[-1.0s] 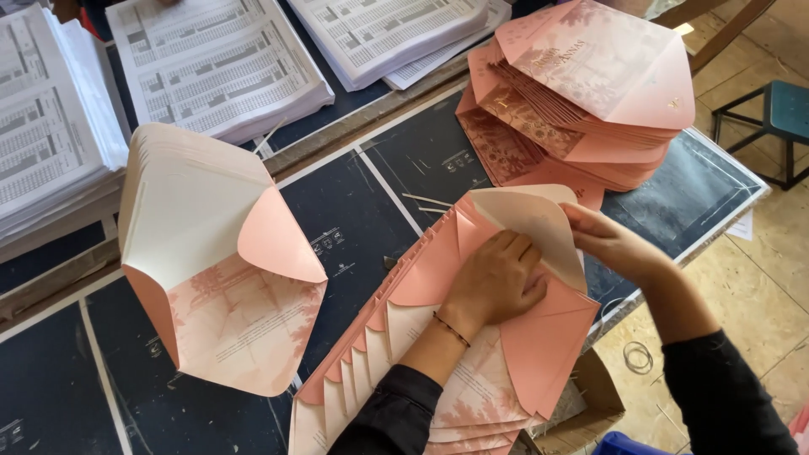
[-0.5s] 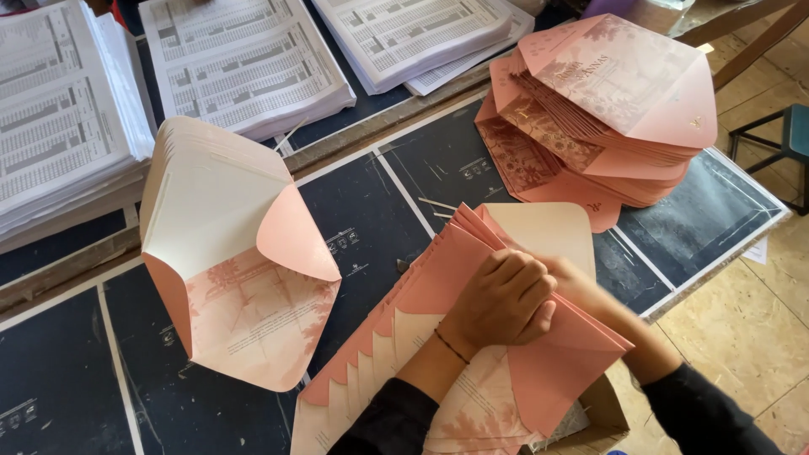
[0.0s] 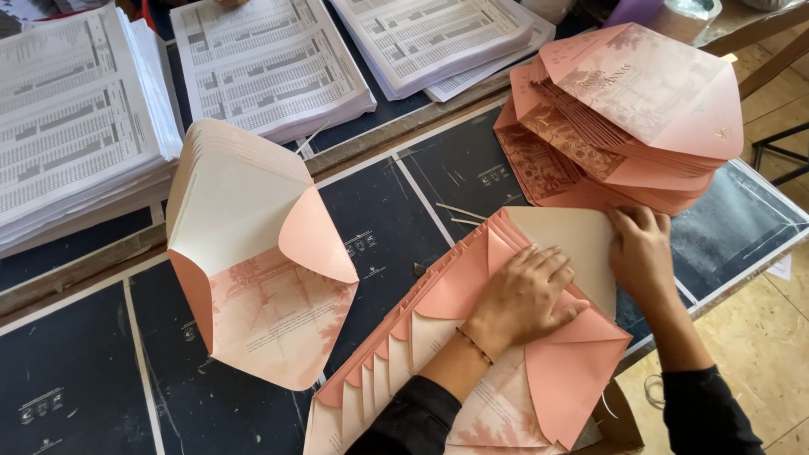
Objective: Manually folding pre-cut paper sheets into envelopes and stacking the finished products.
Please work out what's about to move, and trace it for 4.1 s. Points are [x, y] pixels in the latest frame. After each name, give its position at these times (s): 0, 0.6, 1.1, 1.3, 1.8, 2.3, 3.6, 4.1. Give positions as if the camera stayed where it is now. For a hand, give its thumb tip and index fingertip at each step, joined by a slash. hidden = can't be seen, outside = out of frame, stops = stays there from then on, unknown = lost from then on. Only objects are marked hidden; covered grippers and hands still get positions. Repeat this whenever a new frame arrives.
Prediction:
stack of folded pink envelopes: [470, 354] [479, 350] [476, 358] [478, 367] [410, 447] outside outside outside
left hand: [586, 306]/[572, 273] [594, 304]/[571, 289] [589, 326]/[573, 298] [583, 327]/[573, 303] [555, 443]/[563, 424] unknown
right hand: [620, 235]/[602, 210] [617, 233]/[595, 220] [531, 262]/[524, 230] [541, 276]/[541, 247] [565, 368]/[510, 346] outside/[407, 418] outside/[339, 412] outside/[350, 396]

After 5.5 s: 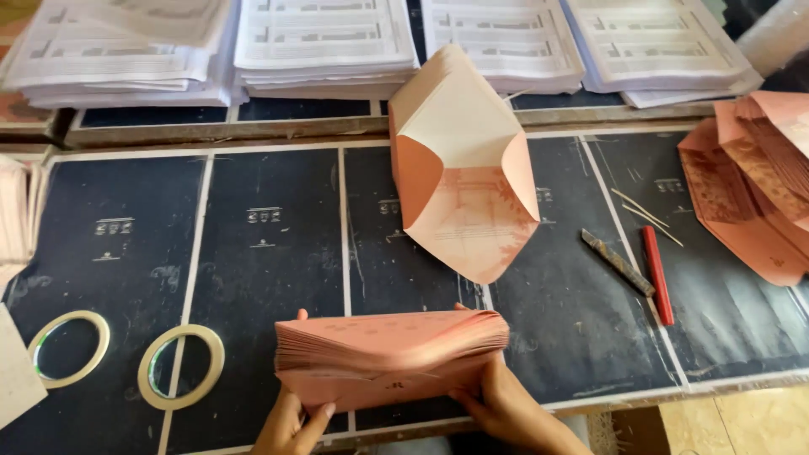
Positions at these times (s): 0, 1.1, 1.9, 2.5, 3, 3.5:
stack of folded pink envelopes: [392, 358] [340, 325] [345, 323] [336, 321] [342, 329] [341, 331]
left hand: [334, 400]/[298, 329] [326, 374]/[268, 368] [295, 399]/[251, 376] [289, 382]/[245, 350] [391, 361]/[369, 296] [289, 384]/[266, 303]
right hand: [447, 389]/[468, 319] [329, 344]/[342, 276] [427, 322]/[447, 281] [424, 349]/[448, 344] [411, 345]/[424, 345] [416, 347]/[424, 342]

